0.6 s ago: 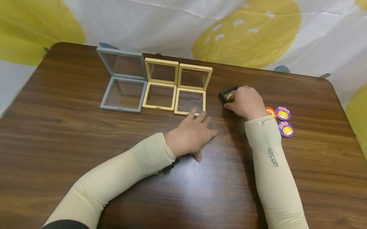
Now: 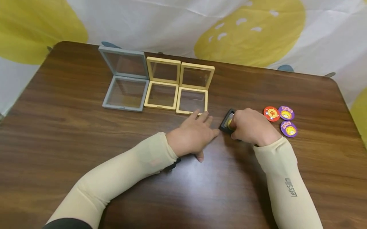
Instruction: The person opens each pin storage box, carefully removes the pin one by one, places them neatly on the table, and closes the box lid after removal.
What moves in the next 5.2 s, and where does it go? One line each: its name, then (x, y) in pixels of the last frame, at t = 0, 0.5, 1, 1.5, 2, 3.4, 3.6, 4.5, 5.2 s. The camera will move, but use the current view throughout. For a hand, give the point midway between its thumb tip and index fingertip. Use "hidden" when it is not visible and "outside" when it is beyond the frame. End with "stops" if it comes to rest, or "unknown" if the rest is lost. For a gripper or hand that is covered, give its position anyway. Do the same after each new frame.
small black pin display box: (230, 122) (233, 121) (232, 120) (231, 120) (231, 120) (234, 122) (232, 124) (223, 119) (223, 117)
left hand: (207, 144) (206, 144) (206, 144) (206, 144) (206, 144) (205, 145) (205, 145) (204, 143) (209, 129)
right hand: (229, 135) (229, 132) (226, 127) (226, 117) (224, 120) (226, 123) (227, 125) (225, 123) (226, 109)

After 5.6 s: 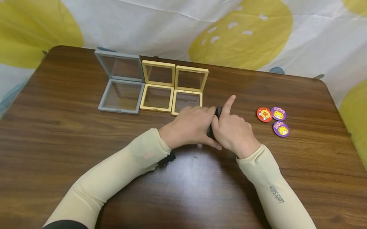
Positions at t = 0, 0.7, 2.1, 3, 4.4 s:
small black pin display box: (214, 122) (213, 121) (215, 123) (217, 127) (216, 130)
right hand: (218, 105) (212, 111) (211, 115) (219, 117) (218, 125)

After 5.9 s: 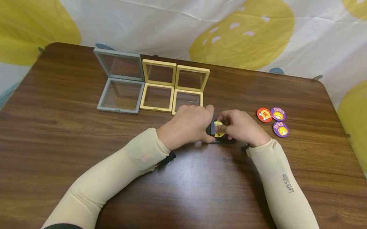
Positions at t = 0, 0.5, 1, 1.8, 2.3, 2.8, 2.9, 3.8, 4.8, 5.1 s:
small black pin display box: (219, 131) (220, 131) (221, 131) (220, 131) (221, 131) (221, 131) (221, 131) (221, 127) (221, 130) (218, 122)
round yellow pin: (218, 129) (246, 124) (277, 122) (267, 129) (266, 129) hidden hidden hidden hidden hidden
left hand: (206, 129) (205, 130) (205, 130) (205, 130) (205, 130) (206, 129) (206, 129) (206, 128) (210, 117) (202, 113)
right hand: (213, 127) (241, 120) (270, 119) (261, 127) (261, 129) (226, 128) (226, 128) (224, 122) (226, 126) (219, 135)

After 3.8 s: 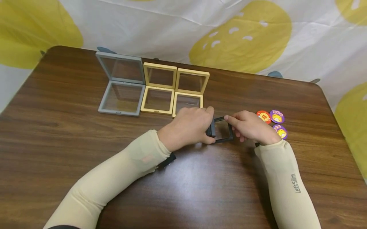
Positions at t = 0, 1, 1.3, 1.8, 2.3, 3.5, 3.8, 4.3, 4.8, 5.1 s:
small black pin display box: (220, 129) (221, 132) (217, 124) (228, 113) (222, 102) (214, 96) (213, 97) (213, 100) (213, 103) (213, 103)
left hand: (206, 130) (210, 119) (202, 115) (198, 123) (196, 123) (208, 125) (208, 128) (208, 129) (207, 129) (205, 136)
right hand: (223, 124) (226, 128) (219, 137) (221, 129) (218, 118) (221, 88) (217, 88) (215, 91) (214, 100) (212, 105)

